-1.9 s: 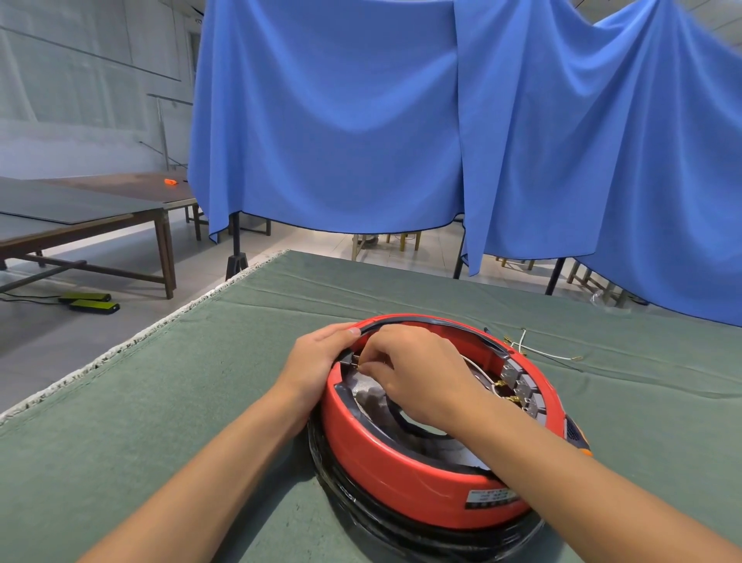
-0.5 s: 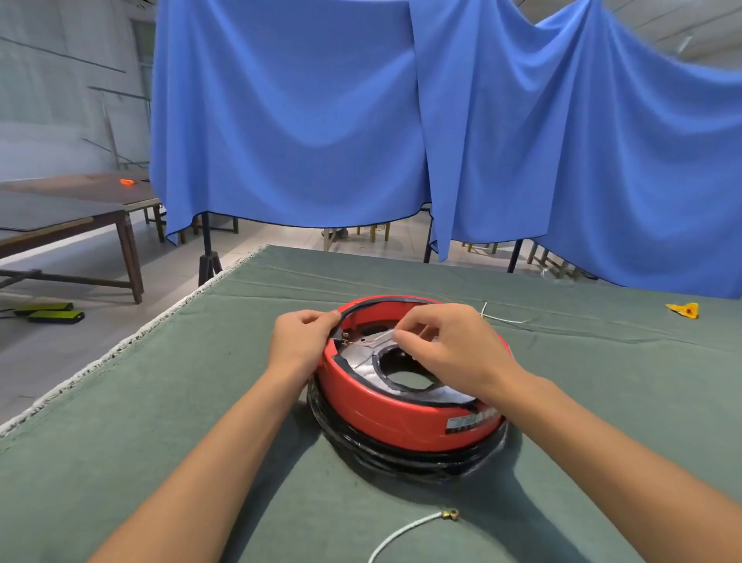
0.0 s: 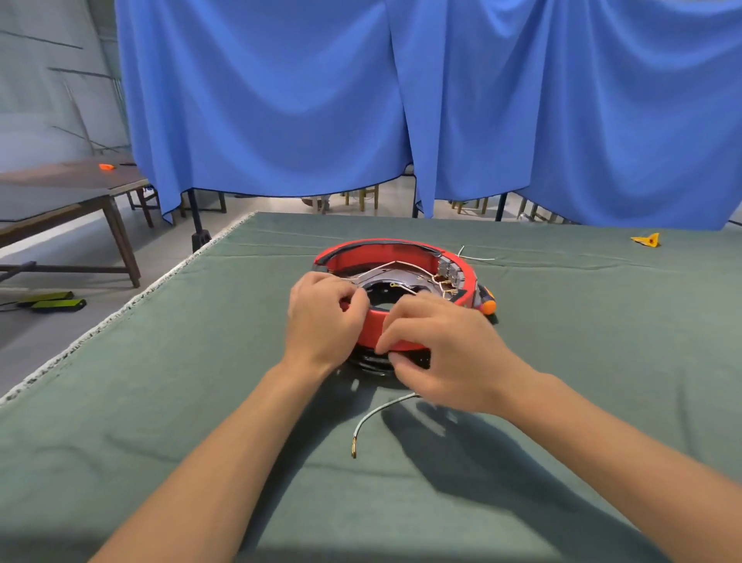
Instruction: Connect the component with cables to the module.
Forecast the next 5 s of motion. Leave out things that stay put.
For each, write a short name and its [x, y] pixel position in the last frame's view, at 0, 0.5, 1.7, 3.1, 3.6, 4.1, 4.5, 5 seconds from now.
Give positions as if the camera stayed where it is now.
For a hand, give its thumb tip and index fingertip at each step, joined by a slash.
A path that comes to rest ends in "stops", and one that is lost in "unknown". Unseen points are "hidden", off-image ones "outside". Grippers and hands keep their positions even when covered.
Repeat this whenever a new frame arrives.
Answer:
round red and black module: [397, 300] [398, 305] [396, 307] [396, 307] [396, 307] [396, 307] [395, 317] [393, 316]
white wire with brass terminals: [373, 412] [364, 411] [395, 237] [382, 254] [381, 249] [390, 243] [386, 265] [367, 266]
left hand: [360, 290]/[364, 309] [349, 284]/[367, 302] [378, 228]/[386, 226] [360, 243]/[371, 235] [344, 234]/[354, 238] [351, 231]/[361, 232] [314, 256]/[329, 241] [315, 265]/[330, 244]
right hand: [390, 353]/[378, 352] [364, 391]/[365, 392] [400, 243]/[401, 253] [361, 248]/[357, 256] [376, 232]/[369, 238] [356, 238]/[358, 242] [352, 262]/[356, 265] [332, 263]/[335, 267]

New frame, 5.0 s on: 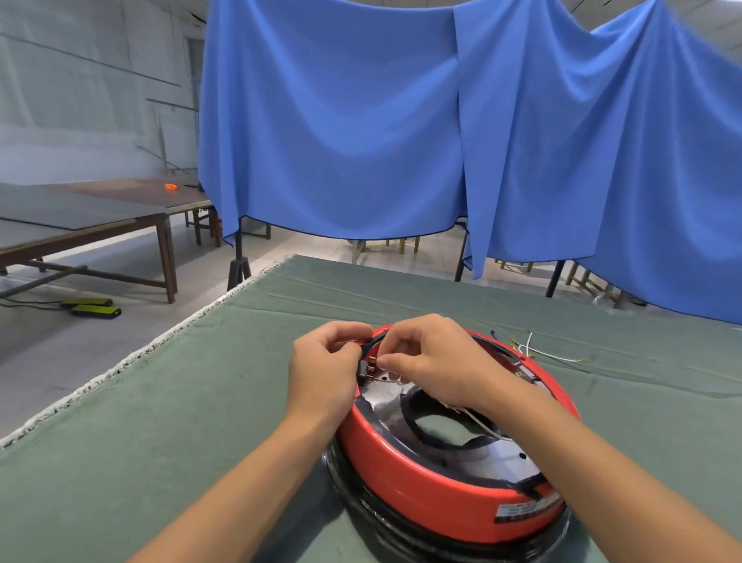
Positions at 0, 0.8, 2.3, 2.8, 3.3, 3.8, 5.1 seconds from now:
round red and black module: [450, 450] [454, 449] [457, 449] [451, 452] [453, 445] [423, 431] [412, 406]
white wire with brass terminals: [429, 395] [414, 405] [405, 410] [399, 358] stops
left hand: [351, 353]/[375, 330] [359, 347]/[379, 343] [354, 345]/[375, 338] [371, 354]/[377, 335] [388, 340]/[409, 340] [545, 415]/[515, 422] [500, 374]/[472, 395]
right hand: [374, 358]/[378, 367] [381, 376]/[385, 386] [373, 371]/[377, 376] [408, 340]/[404, 348] [539, 373]/[518, 350] [533, 362]/[514, 343] [534, 361]/[539, 366]

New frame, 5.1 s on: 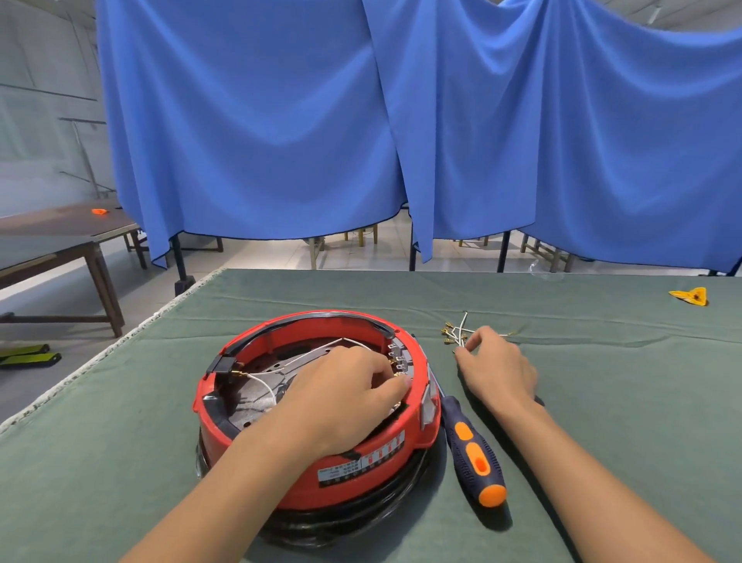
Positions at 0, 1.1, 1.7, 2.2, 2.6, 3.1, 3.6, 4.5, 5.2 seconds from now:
round red and black module: [319, 424] [315, 427] [317, 431] [317, 431] [317, 431] [317, 431] [326, 425] [306, 484] [306, 484]
long white wire with brass terminals: [481, 333] [442, 309] [336, 314] [340, 318] [342, 313] [333, 321] [306, 341] [315, 374] [316, 379]
left hand: [410, 371]/[385, 398] [397, 362]/[395, 379] [342, 299]/[372, 323] [349, 305]/[384, 329] [328, 297]/[348, 305] [292, 289]/[321, 292] [310, 260]/[325, 272] [363, 348]/[375, 376] [364, 346]/[366, 364]
right hand: [463, 344]/[469, 348] [459, 331]/[455, 335] [412, 334]/[393, 346] [404, 344]/[394, 351] [396, 347]/[401, 361] [394, 348]/[397, 360] [406, 342]/[410, 328] [396, 344]/[382, 345] [366, 341]/[369, 351]

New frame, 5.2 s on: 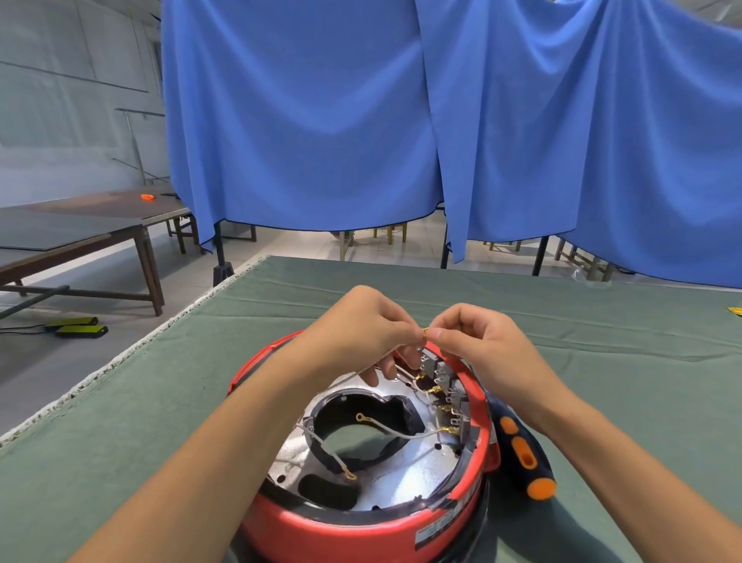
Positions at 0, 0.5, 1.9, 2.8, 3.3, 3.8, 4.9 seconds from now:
round red and black module: [365, 459] [360, 453] [358, 457] [358, 458] [352, 461] [363, 464] [351, 440]
long white wire with brass terminals: [383, 358] [379, 387] [385, 416] [390, 410] [390, 417] hidden hidden
short white wire with ring terminal: hidden hidden hidden [532, 382] [532, 382] hidden [515, 391]
left hand: [420, 333]/[421, 350] [405, 369]/[409, 381] [416, 367]/[425, 387] [414, 368]/[425, 384] [410, 363]/[402, 381] [466, 330]/[452, 343] [448, 339]/[455, 350]
right hand: [423, 328]/[425, 338] [441, 331]/[415, 328] [445, 346]/[416, 330] [445, 348]/[416, 327] [440, 350]/[420, 326] [467, 348]/[455, 341] [527, 391]/[525, 389]

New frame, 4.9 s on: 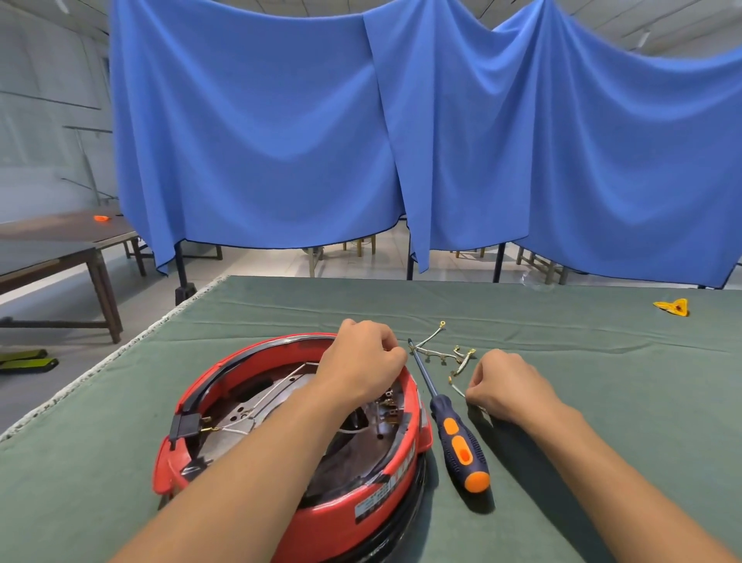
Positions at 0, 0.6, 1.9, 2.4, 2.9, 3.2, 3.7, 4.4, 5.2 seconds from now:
round red and black module: [296, 453] [308, 453] [308, 453] [308, 453] [306, 455] [331, 452] [356, 455] [359, 461] [361, 461]
short white wire with ring terminal: [461, 392] [434, 344] [444, 354] [382, 362] [378, 371] [380, 369] [331, 361] [298, 391] [298, 389]
left hand: [395, 348]/[401, 359] [387, 343]/[417, 335] [423, 337]/[419, 346] [370, 349]/[365, 360] [212, 384]/[220, 362] [236, 380]/[260, 356] [266, 349]/[281, 346] [268, 367]/[282, 346] [267, 368]/[282, 348]
right hand: [473, 392]/[472, 390] [430, 345]/[432, 352] [421, 337]/[418, 342] [372, 356]/[369, 365] [362, 362]/[360, 373] [365, 356]/[362, 367] [311, 354]/[310, 365] [283, 391]/[282, 398] [279, 383]/[276, 391]

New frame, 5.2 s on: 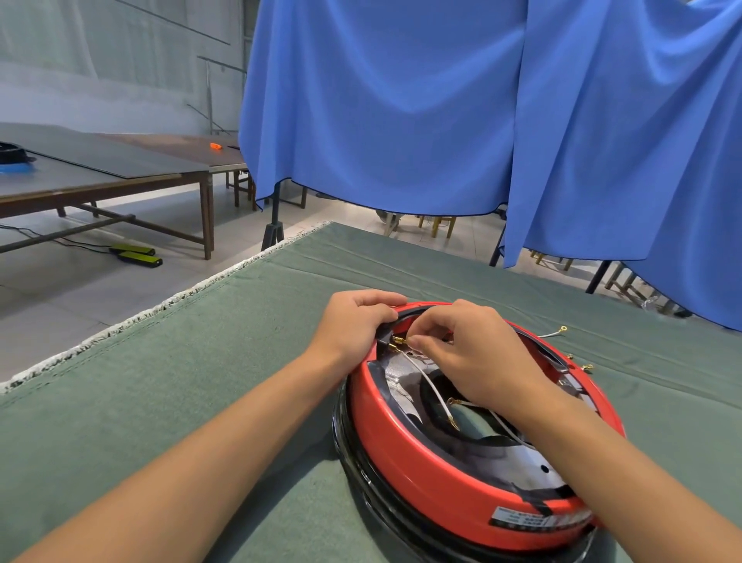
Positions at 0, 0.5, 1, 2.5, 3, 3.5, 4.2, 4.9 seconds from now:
round red and black module: [475, 435] [476, 437] [473, 434] [438, 389] [437, 393] stops
short white wire with ring terminal: [420, 345] [417, 345] [418, 347] [392, 324] stops
short white wire with brass terminals: hidden hidden hidden [572, 376] [570, 377] [581, 331] [557, 336] [573, 321]
left hand: [389, 316]/[406, 301] [387, 316]/[406, 301] [389, 316]/[405, 303] [545, 336]/[548, 329] [543, 338]/[552, 325] [540, 316]/[551, 313] [540, 298]/[558, 314] [517, 323]/[548, 327]
right hand: [405, 334]/[401, 340] [402, 332]/[397, 337] [398, 336]/[399, 339] [581, 386]/[554, 352] [573, 371]/[571, 378] [574, 307]/[567, 313] [547, 308]/[537, 318] [575, 297]/[559, 309]

